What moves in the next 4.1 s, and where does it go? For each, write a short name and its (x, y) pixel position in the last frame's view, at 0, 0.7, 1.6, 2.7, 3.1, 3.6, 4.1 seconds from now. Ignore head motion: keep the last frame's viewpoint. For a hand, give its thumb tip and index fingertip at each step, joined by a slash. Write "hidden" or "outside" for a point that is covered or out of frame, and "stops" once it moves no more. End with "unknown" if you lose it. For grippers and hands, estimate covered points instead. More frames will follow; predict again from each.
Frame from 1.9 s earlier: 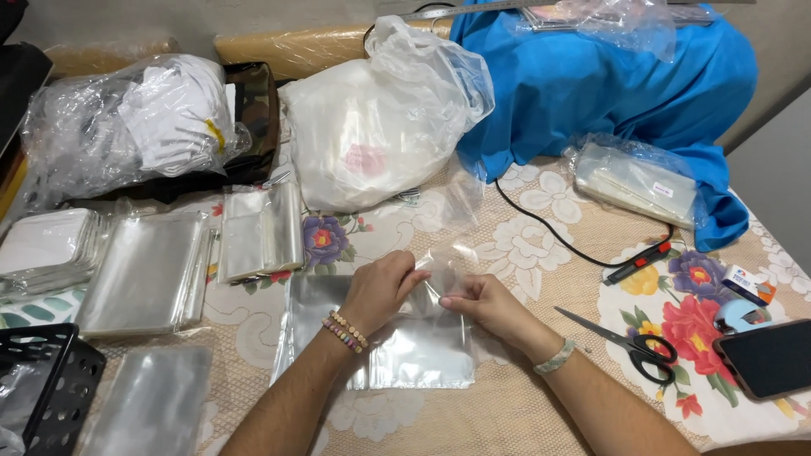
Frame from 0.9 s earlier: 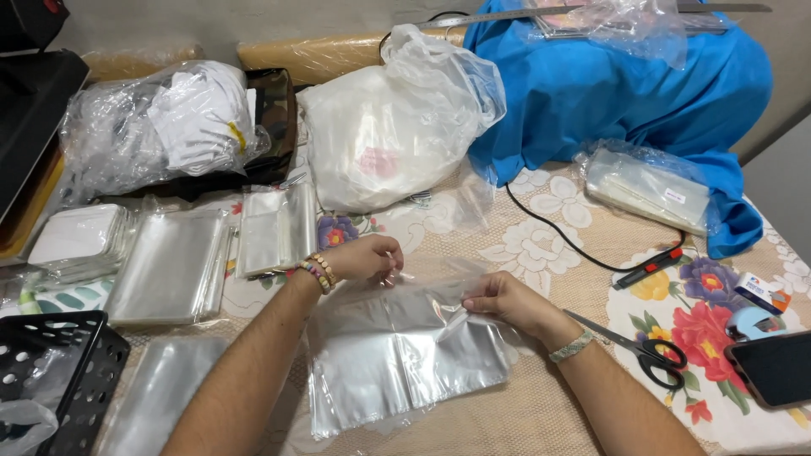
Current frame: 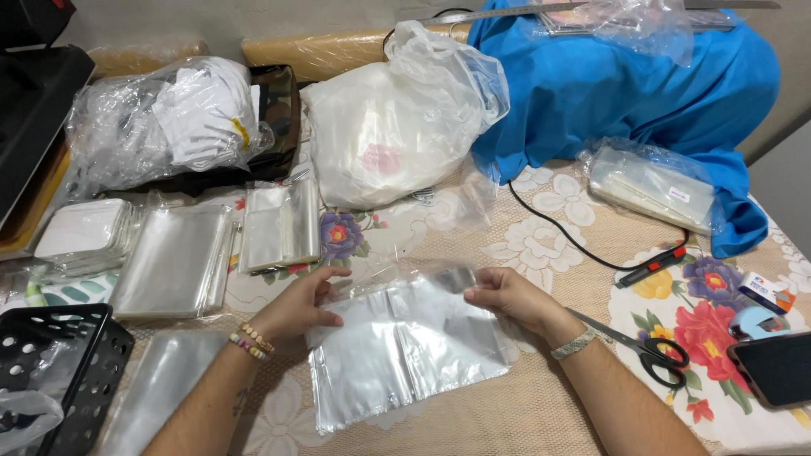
stack of wide shiny clear plastic bags: (405, 347) (401, 348) (400, 345) (400, 324) stops
left hand: (343, 325)/(352, 272) (375, 299)/(324, 206) (338, 342)/(317, 332) (359, 410)/(358, 391) (334, 401)/(328, 396) (344, 404)/(312, 337) (397, 329)/(392, 280)
right hand: (464, 298)/(462, 293) (446, 280)/(413, 273) (468, 338)/(492, 336) (596, 229)/(600, 204) (652, 213)/(665, 198) (631, 219)/(634, 176) (405, 352)/(401, 290)

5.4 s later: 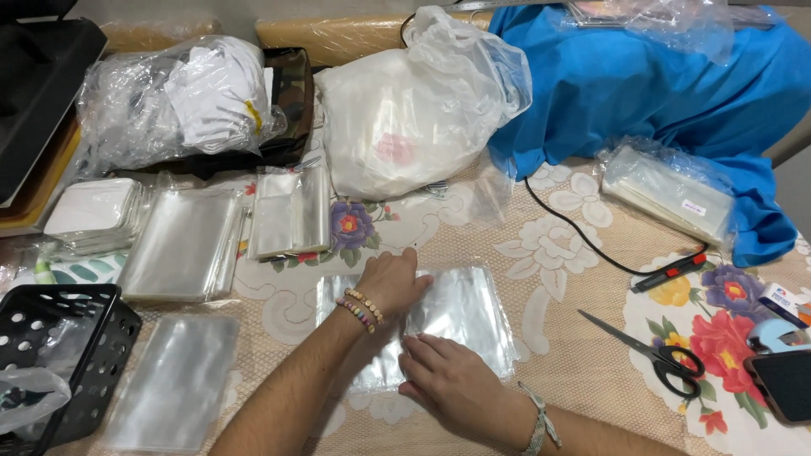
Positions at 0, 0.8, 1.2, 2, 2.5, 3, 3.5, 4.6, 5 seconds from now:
stack of wide shiny clear plastic bags: (416, 327) (406, 325) (404, 324) (435, 283) (435, 344) (428, 299) (431, 303) (446, 290) (454, 282)
left hand: (430, 275)/(410, 273) (408, 280)/(401, 280) (408, 277)/(414, 271) (405, 214)/(403, 200) (424, 255)/(412, 239) (417, 295)/(407, 284) (423, 302)/(425, 288) (351, 327)/(334, 289) (141, 392)/(130, 384)
right hand: (398, 387)/(402, 361) (398, 383)/(401, 360) (441, 301)/(479, 243) (456, 307)/(451, 301) (443, 308)/(435, 305) (429, 282)/(428, 289) (440, 313)/(435, 286) (452, 306)/(487, 322) (461, 298)/(453, 296)

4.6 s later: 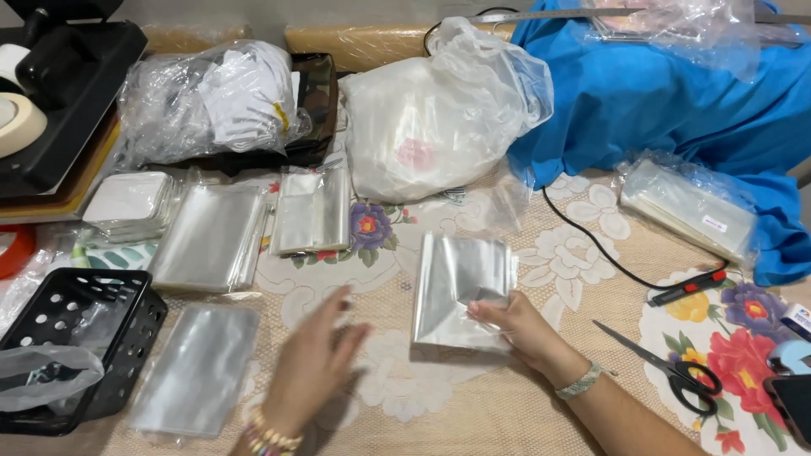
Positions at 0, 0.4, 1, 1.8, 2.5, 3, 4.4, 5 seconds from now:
stack of wide shiny clear plastic bags: (463, 294) (471, 286) (469, 291) (467, 320) stops
stack of narrow frosted plastic bags: (196, 369) (208, 361) (222, 365) (366, 314) (526, 307) (538, 271) (534, 281) (543, 273)
empty transparent plastic wrapper: hidden hidden hidden (204, 363) (204, 363) (270, 358) (432, 300) (440, 310)
black perforated plastic basket: (79, 346) (79, 346) (79, 346) (79, 346) (79, 346) (89, 350) (103, 340) (103, 340)
left hand: (368, 326)/(353, 288) (163, 378)/(153, 370) (209, 373)/(191, 376) (366, 325)/(358, 290) (264, 396)/(195, 355) (297, 409)/(298, 383) (406, 280)/(396, 297) (399, 267)/(384, 237)
right hand: (467, 310)/(502, 329) (477, 303)/(468, 301) (474, 306)/(473, 317) (486, 316)/(511, 272) (524, 304)/(514, 309) (544, 271)/(539, 266) (544, 275)/(550, 271) (571, 331)/(495, 243)

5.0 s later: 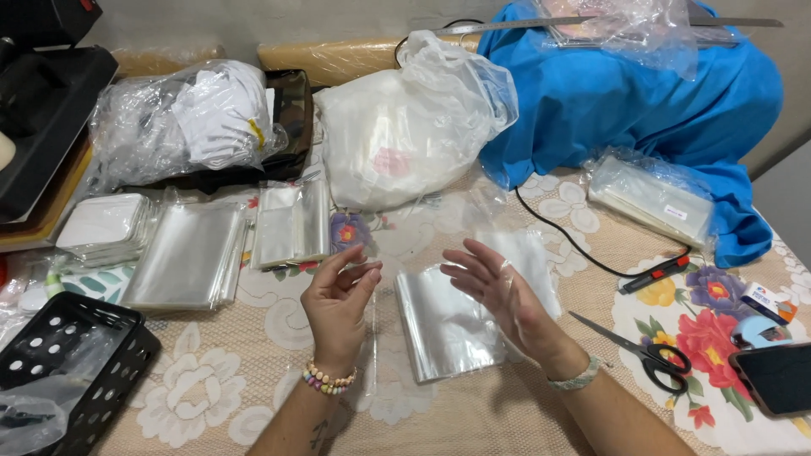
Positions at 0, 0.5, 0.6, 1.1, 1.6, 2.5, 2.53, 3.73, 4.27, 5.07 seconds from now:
stack of wide shiny clear plastic bags: (449, 323) (449, 323) (449, 323) (449, 323) (449, 323) (449, 323) (449, 323) (445, 317) (397, 325) (397, 327)
empty transparent plastic wrapper: (412, 310) (390, 330) (376, 332) (379, 335) (364, 324) (349, 339) (350, 340) (349, 344) (330, 373) (300, 421)
left hand: (377, 273)/(360, 245) (356, 331)/(352, 325) (397, 356)/(388, 322) (453, 387)/(436, 357) (398, 381)/(393, 343) (440, 376)/(429, 358) (435, 372)/(427, 359) (414, 347)/(424, 330) (373, 362)/(341, 334) outside/(250, 394)
right hand: (540, 322)/(468, 244) (494, 266)/(487, 259) (520, 259)/(516, 249) (515, 262)/(538, 228) (459, 313)/(457, 302) (459, 314)/(460, 305) (459, 314)/(460, 305) (485, 286)/(480, 270) (422, 380)/(406, 340) (425, 355)/(412, 327)

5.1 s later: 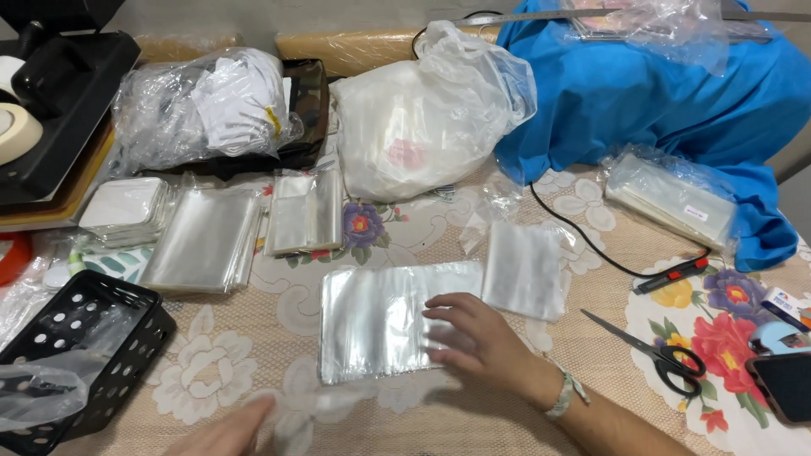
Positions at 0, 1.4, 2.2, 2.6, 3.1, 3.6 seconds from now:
left hand: (272, 443)/(263, 377) (390, 384)/(373, 326) (427, 380)/(416, 321) (488, 281)/(480, 270) (494, 262)/(480, 250) (479, 231)/(457, 213)
right hand: (437, 346)/(425, 317) (468, 312)/(485, 269) (491, 322)/(493, 306) (560, 295)/(565, 278) (560, 302)/(568, 278) (559, 294)/(567, 277)

